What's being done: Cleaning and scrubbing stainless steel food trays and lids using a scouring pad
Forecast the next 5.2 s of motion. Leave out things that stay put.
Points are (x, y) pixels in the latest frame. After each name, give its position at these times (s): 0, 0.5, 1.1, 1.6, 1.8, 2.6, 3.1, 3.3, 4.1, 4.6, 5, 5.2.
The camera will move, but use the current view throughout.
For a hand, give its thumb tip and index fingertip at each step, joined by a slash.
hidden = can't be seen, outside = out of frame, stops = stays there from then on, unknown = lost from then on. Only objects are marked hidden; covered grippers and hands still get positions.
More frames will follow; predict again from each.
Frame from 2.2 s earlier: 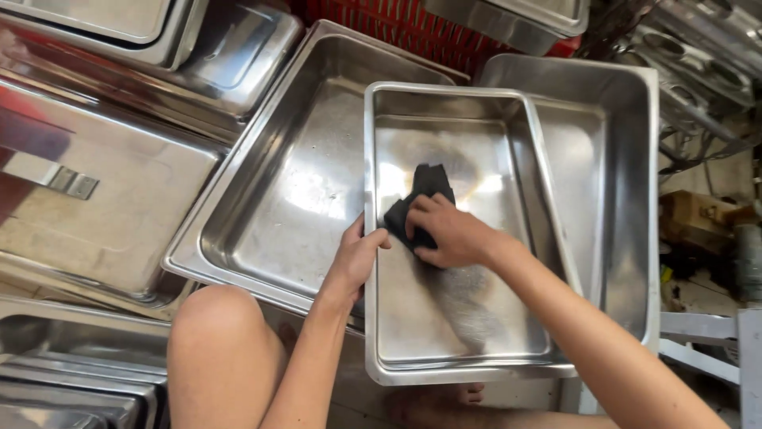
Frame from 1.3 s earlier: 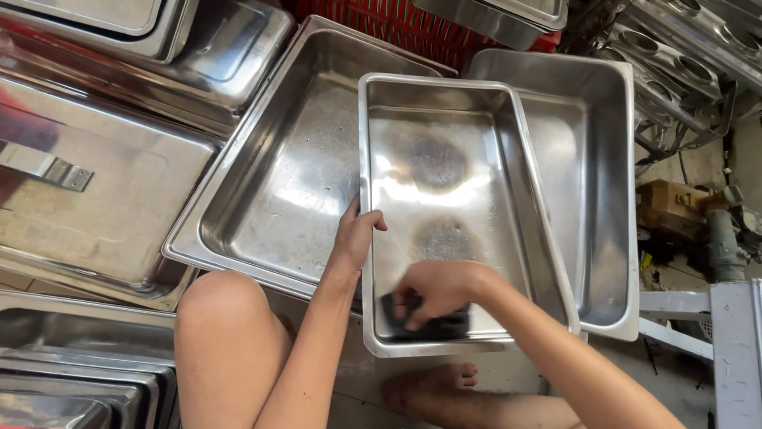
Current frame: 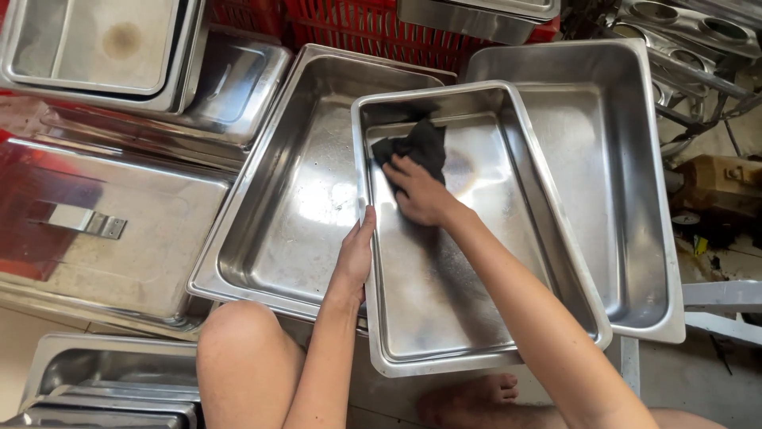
steel food tray with scorch marks: (467, 226) (468, 227) (468, 227) (464, 228) (465, 230) (472, 228) (473, 227) (470, 230) (456, 215) (461, 218) stops
black scouring pad: (414, 150) (423, 173) (485, 131) (449, 236) (518, 271) (438, 134) (409, 179) (414, 203) (506, 268) (488, 156) (438, 121) (386, 140)
left hand: (367, 212)/(374, 214) (371, 211)/(382, 219) (376, 210)/(379, 215) (376, 210)/(373, 212) (377, 211)/(372, 213) (388, 212)/(392, 219) (373, 214)/(385, 225) (371, 213)/(384, 223) (381, 216)/(377, 224) (392, 246)/(383, 223) stops
right hand: (404, 197)/(386, 166) (411, 205)/(405, 187) (435, 156)/(466, 132) (415, 278)/(435, 263) (466, 285)/(489, 274) (402, 149)/(414, 134) (382, 206)/(380, 206) (387, 241)/(387, 241) (437, 284)/(485, 306) (457, 181)/(475, 163) (403, 125)/(419, 122) (357, 156)/(357, 162)

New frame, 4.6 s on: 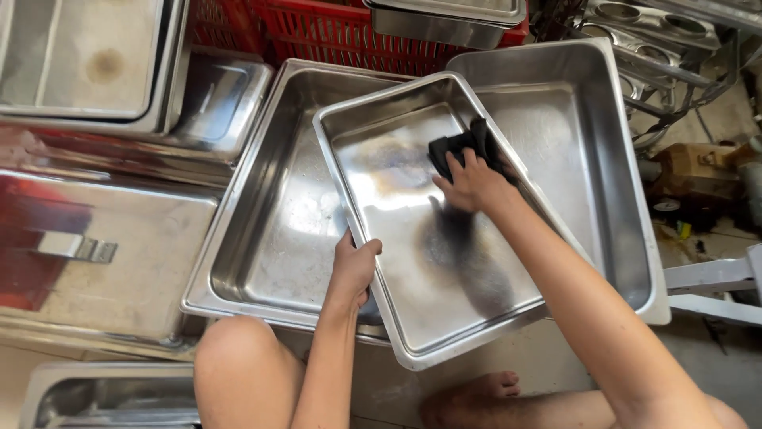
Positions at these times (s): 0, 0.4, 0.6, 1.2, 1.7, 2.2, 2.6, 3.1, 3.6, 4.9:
steel food tray with scorch marks: (443, 214) (442, 218) (444, 214) (430, 210) (402, 198) (423, 219) (373, 229) (352, 240) (324, 141) (377, 199)
black scouring pad: (464, 150) (411, 122) (361, 147) (403, 260) (492, 227) (538, 123) (541, 125) (546, 128) (551, 131) (405, 143)
left hand: (378, 250)/(368, 228) (380, 253)/(368, 228) (378, 253)/(367, 231) (376, 261)/(373, 239) (346, 268)/(336, 240) (331, 264)/(343, 257) (352, 288)/(369, 278) (405, 301)/(443, 319) (376, 274)/(420, 272) (242, 269)/(279, 241)
right hand: (437, 178)/(453, 158) (377, 131)/(394, 125) (334, 166)/(336, 171) (373, 236)/(383, 265) (491, 224)/(498, 193) (552, 114)/(538, 122) (512, 116)/(480, 118) (519, 137)/(491, 136) (557, 117)/(555, 114) (395, 184)/(412, 174)

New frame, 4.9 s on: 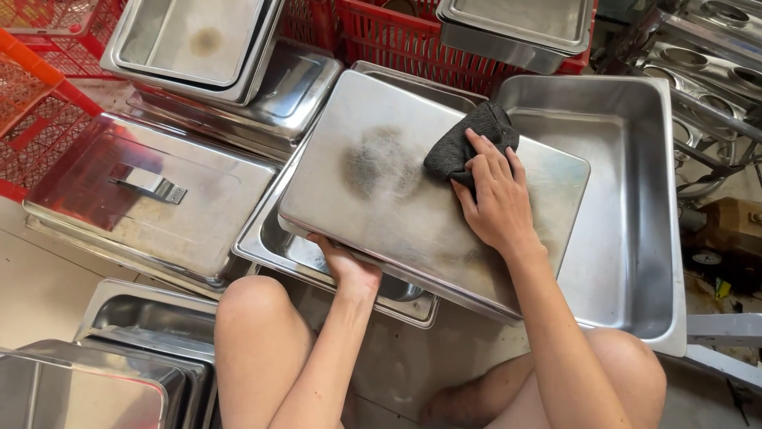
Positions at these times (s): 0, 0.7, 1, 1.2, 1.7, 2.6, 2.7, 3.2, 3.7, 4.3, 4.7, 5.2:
steel food tray with scorch marks: (431, 193) (437, 203) (445, 209) (448, 202) (447, 238) (456, 244) (461, 239) (463, 240) (463, 243) (461, 241) (469, 245) (467, 245)
black scouring pad: (469, 145) (444, 174) (443, 177) (465, 168) (464, 174) (459, 170) (466, 168) (464, 144) (472, 142) (475, 142) (442, 125) (487, 192)
left hand: (299, 229)/(332, 214) (310, 232)/(342, 226) (318, 221)/(345, 213) (350, 227)/(358, 214) (344, 198)/(348, 196) (367, 189)/(359, 200) (369, 192)/(376, 197) (388, 183)/(384, 194) (386, 187)/(383, 197) (385, 183)/(379, 195) (379, 182)/(384, 196) (378, 187)/(383, 198)
right hand: (451, 181)/(470, 175) (425, 205)/(439, 173) (417, 209)/(429, 176) (435, 192)/(456, 161) (442, 201)/(454, 168) (433, 203)/(445, 168) (436, 197)/(449, 165) (434, 166)/(449, 138) (442, 173)/(459, 143) (448, 167)/(461, 142) (417, 149)/(428, 126) (459, 222)/(470, 188)

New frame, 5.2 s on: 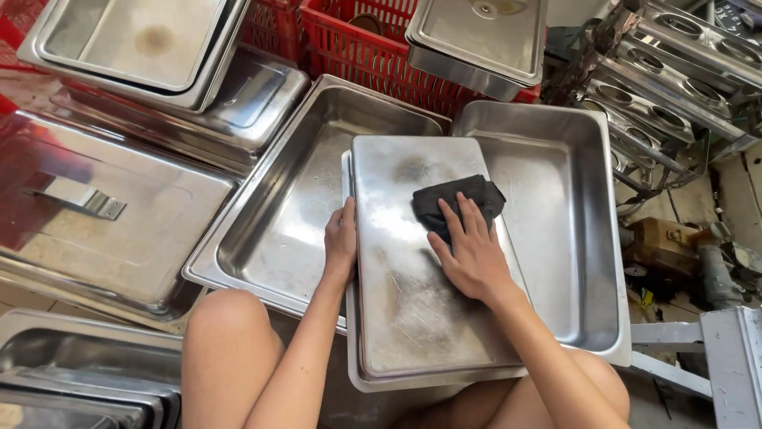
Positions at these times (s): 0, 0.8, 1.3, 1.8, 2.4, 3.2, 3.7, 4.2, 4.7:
black scouring pad: (457, 205) (419, 174) (472, 213) (393, 258) (384, 229) (412, 169) (391, 169) (409, 199) (389, 204)
left hand: (351, 199)/(354, 210) (354, 198)/(361, 213) (354, 199)/(362, 214) (353, 198)/(359, 211) (344, 199)/(352, 214) (359, 200)/(370, 214) (357, 202)/(367, 216) stops
right hand: (432, 233)/(441, 201) (389, 202)/(404, 165) (438, 244)/(459, 203) (365, 320)/(368, 261) (356, 280)/(364, 230) (374, 201)/(395, 166) (356, 204)/(373, 165) (375, 234)/(391, 192) (363, 250)/(373, 202)

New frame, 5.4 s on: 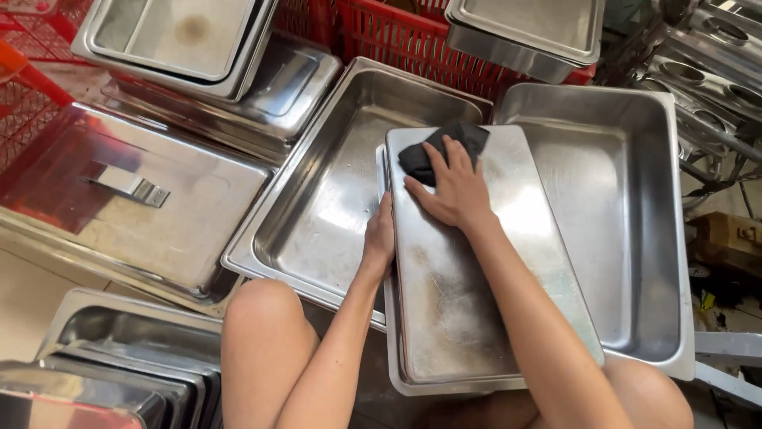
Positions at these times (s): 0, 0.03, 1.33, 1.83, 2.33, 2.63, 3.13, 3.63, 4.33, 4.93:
black scouring pad: (443, 150) (436, 147) (499, 176) (469, 233) (433, 177) (470, 247) (448, 140) (515, 171) (399, 196) (439, 254)
right hand: (404, 179)/(425, 146) (400, 178)/(419, 146) (462, 203)/(484, 169) (440, 275)/(449, 229) (401, 215)/(415, 173) (443, 286)/(466, 264) (433, 146)/(453, 147) (507, 177)/(525, 182) (387, 215)/(399, 198) (430, 281)/(436, 265)

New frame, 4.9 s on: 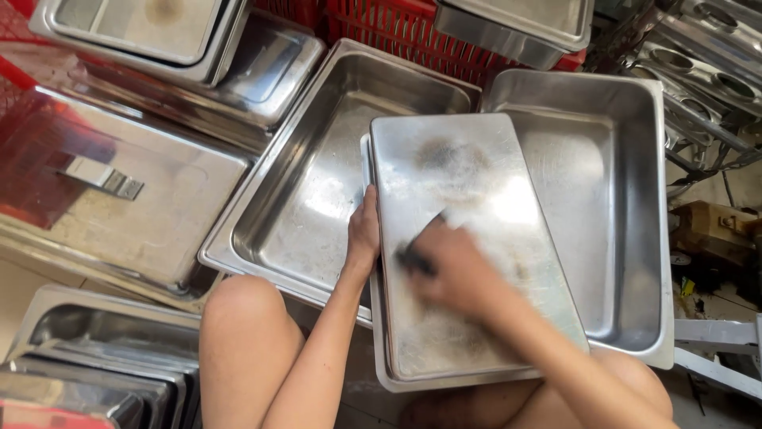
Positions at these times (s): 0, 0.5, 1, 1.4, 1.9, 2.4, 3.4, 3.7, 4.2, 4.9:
black scouring pad: (419, 250) (417, 261) (431, 179) (429, 143) (383, 210) (436, 258) (435, 221) (426, 184) (471, 115) (389, 217)
right hand: (411, 279)/(417, 262) (411, 290)/(418, 270) (425, 197)/(433, 185) (422, 157)/(439, 142) (377, 234)/(385, 214) (425, 280)/(438, 265) (422, 234)/(441, 227) (415, 198)/(431, 188) (457, 120)/(481, 112) (385, 229)/(392, 209)

